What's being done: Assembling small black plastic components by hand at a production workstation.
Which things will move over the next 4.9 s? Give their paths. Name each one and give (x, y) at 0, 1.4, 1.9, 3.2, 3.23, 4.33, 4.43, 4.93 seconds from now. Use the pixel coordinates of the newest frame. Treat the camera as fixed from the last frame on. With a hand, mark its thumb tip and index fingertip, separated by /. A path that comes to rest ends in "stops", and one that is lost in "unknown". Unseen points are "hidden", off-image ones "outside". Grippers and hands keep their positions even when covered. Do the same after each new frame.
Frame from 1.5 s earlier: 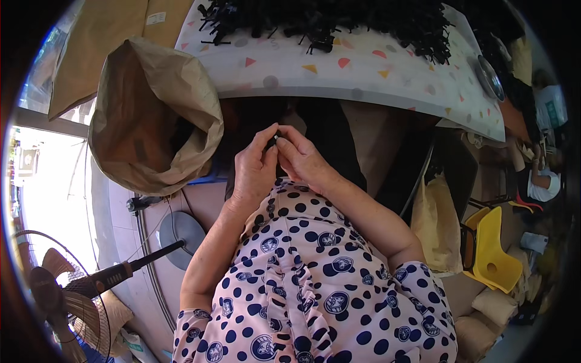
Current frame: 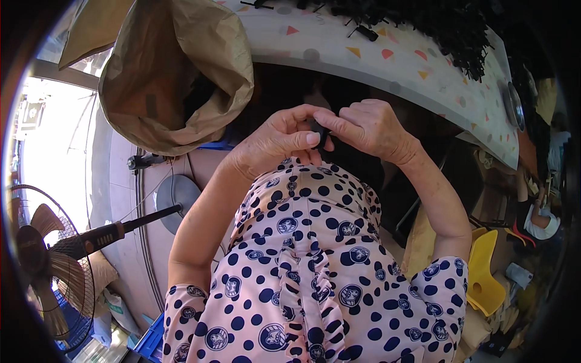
small black plastic part: (320, 133) (298, 115) (317, 136) (243, 84) (221, 76) hidden hidden hidden
small black plastic part: (366, 33) (366, 33) (366, 33) (366, 33) (366, 33) (321, 142) (323, 142) (308, 134)
thin metal trimming tool: hidden (319, 120) (334, 117) hidden hidden hidden hidden (317, 137)
left hand: (320, 139)/(334, 120) (294, 111)/(299, 93) (315, 135)/(327, 120) (248, 94)/(250, 70) (227, 88)/(228, 66) (308, 130)/(332, 122) (317, 135)/(333, 123) (313, 143)/(313, 126)
right hand: (339, 128)/(322, 113) (326, 119)/(319, 114) (323, 127)/(316, 122) (327, 80)/(328, 71) (341, 67)/(345, 57) (330, 139)/(317, 118) (330, 141)/(318, 119) (322, 139)/(316, 140)

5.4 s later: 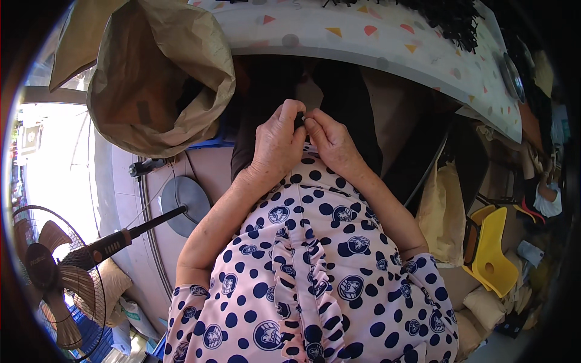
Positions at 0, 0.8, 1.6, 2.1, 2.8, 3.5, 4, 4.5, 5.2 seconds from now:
small black plastic part: (299, 121) (308, 122) (303, 109) (295, 108) hidden hidden hidden hidden hidden
small black plastic part: hidden hidden hidden hidden hidden (322, 17) (298, 100) (301, 108) (297, 109)
thin metal trimming tool: (304, 118) (324, 105) (308, 109) (298, 105) outside hidden hidden (304, 113) (302, 106)
left hand: (301, 124)/(300, 108) (306, 128)/(316, 106) (299, 120)/(304, 99) (292, 115)/(299, 95) (171, 97)/(167, 82) (273, 69)/(272, 53) (291, 104)/(295, 88) (304, 120)/(302, 100) (295, 113)/(298, 97)
right hand: (307, 120)/(303, 123) (312, 116)/(306, 112) (312, 110)/(300, 104) (300, 105)/(288, 97) (351, 3)/outside (330, 37)/(331, 31) (306, 122)/(303, 118) (310, 113)/(301, 103) (305, 107)/(297, 103)

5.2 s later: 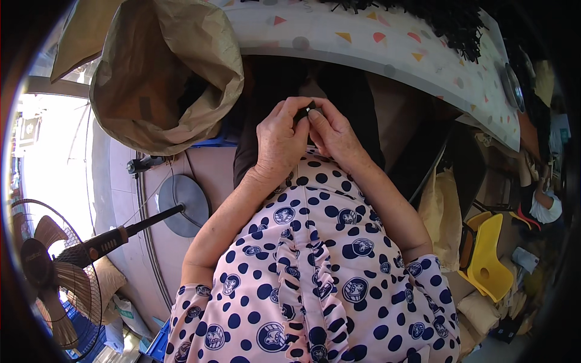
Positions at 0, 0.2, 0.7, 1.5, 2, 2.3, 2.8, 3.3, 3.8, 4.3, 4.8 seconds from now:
small black plastic part: (303, 113) (293, 98) (313, 123) (301, 122) (202, 77) hidden hidden hidden hidden hidden hidden
small black plastic part: hidden hidden hidden hidden hidden hidden hidden (371, 27) (306, 113) (304, 121) (299, 121)
thin metal trimming tool: (308, 110) (324, 106) (331, 105) (309, 122) (365, 36) (394, 1) (407, 7) (405, 25) (376, 52) (343, 86) (308, 123)
left hand: (301, 117)/(305, 101) (293, 105)/(288, 86) (311, 128)/(313, 106) (303, 130)/(302, 116) (215, 82)/(205, 71) (170, 98)/(162, 85) (218, 83)/(213, 72) (298, 91)/(290, 63) (308, 131)/(308, 99) (311, 132)/(305, 114) (305, 132)/(300, 114)
right hand: (312, 111)/(303, 106) (317, 109)/(310, 104) (318, 114)/(319, 116) (311, 124)/(307, 131) (352, 42)/(355, 45) outside (392, 7)/(393, 12) (393, 28)/(391, 33) (318, 126)/(319, 120) (316, 120)/(311, 124) (312, 125)/(305, 128)

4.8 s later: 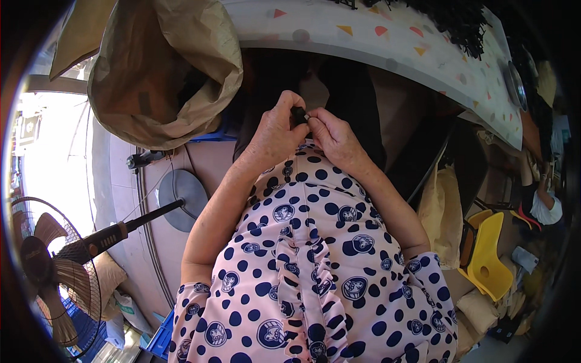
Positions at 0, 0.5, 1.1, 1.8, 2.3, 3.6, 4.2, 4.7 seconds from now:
small black plastic part: (298, 115) (304, 106) (310, 122) (310, 115) (309, 101) hidden hidden hidden
small black plastic part: hidden hidden hidden hidden hidden outside (297, 94) (303, 112)
thin metal trimming tool: (307, 117) (315, 111) (326, 103) (328, 101) (313, 102) (355, 3) (334, 54) (311, 113)
left hand: (304, 126)/(299, 108) (306, 111)/(304, 93) (304, 118)/(317, 101) (311, 123)/(320, 102) (306, 110)/(308, 90) (211, 71)/(196, 53) (311, 99)/(307, 82) (308, 120)/(308, 104)
right hand: (311, 119)/(304, 122) (316, 109)/(308, 110) (320, 113)/(310, 107) (317, 105)/(310, 104) (317, 102)/(303, 100) (349, 12)/(352, 12) (323, 107)/(319, 106) (315, 115)/(310, 116)

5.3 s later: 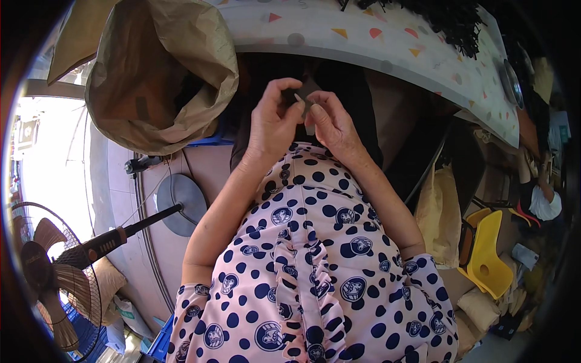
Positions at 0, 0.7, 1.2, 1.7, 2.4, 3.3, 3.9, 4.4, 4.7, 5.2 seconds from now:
small black plastic part: (290, 97) (311, 122) (306, 109) (307, 110) hidden hidden hidden hidden hidden hidden
small black plastic part: hidden hidden hidden hidden hidden (295, 117) (295, 127) (293, 108) (296, 115) (311, 126)
thin metal trimming tool: (300, 99) (329, 102) (311, 109) (307, 111) (382, 5) (317, 109) (303, 126) (320, 108) (332, 109) (328, 111)
left hand: (301, 106)/(299, 87) (310, 123)/(321, 105) (304, 119)/(308, 97) (302, 118)/(311, 96) (171, 95)/(169, 79) (304, 129)/(303, 100) (301, 133)/(301, 119) (302, 116)/(304, 95) (295, 114)/(303, 95) (314, 133)/(320, 111)
right hand: (314, 105)/(307, 109) (318, 114)/(309, 109) (318, 110)/(305, 106) (310, 113)/(298, 105) (378, 6)/(388, 10) (317, 113)/(314, 129) (307, 128)/(302, 134) (322, 111)/(312, 114) (319, 117)/(315, 114) (316, 120)/(310, 118)

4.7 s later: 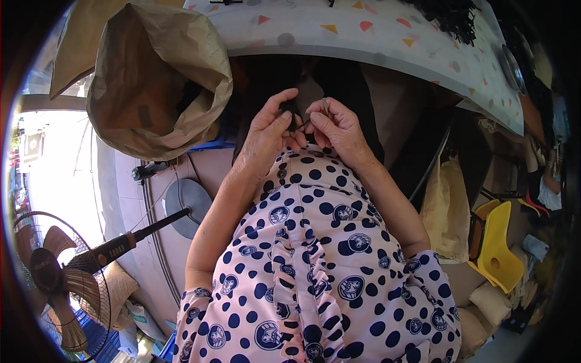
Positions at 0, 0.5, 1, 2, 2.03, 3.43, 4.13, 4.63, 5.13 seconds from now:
small black plastic part: (290, 113) (305, 124) (300, 113) (279, 112) (279, 112) (187, 92) hidden hidden hidden
small black plastic part: hidden hidden hidden hidden hidden hidden (376, 2) (332, 35) (323, 47)
thin metal trimming tool: (325, 105) (321, 107) (304, 114) (281, 108) (281, 108) (356, 25) (399, 10) (342, 57) (328, 50)
left hand: (288, 113)/(295, 93) (308, 131)/(313, 108) (300, 123)/(302, 98) (280, 120)/(283, 95) (281, 120)/(285, 95) (195, 98)/(193, 78) (313, 62)/(316, 45) (320, 25)/(326, 19) (325, 56)/(324, 36)
right hand: (313, 114)/(308, 112) (310, 118)/(304, 116) (311, 113)/(297, 109) (282, 110)/(272, 105) (283, 109)/(273, 105) (345, 32)/(346, 23) (391, 11)/(390, 20) (344, 59)/(343, 64) (335, 45)/(326, 41)

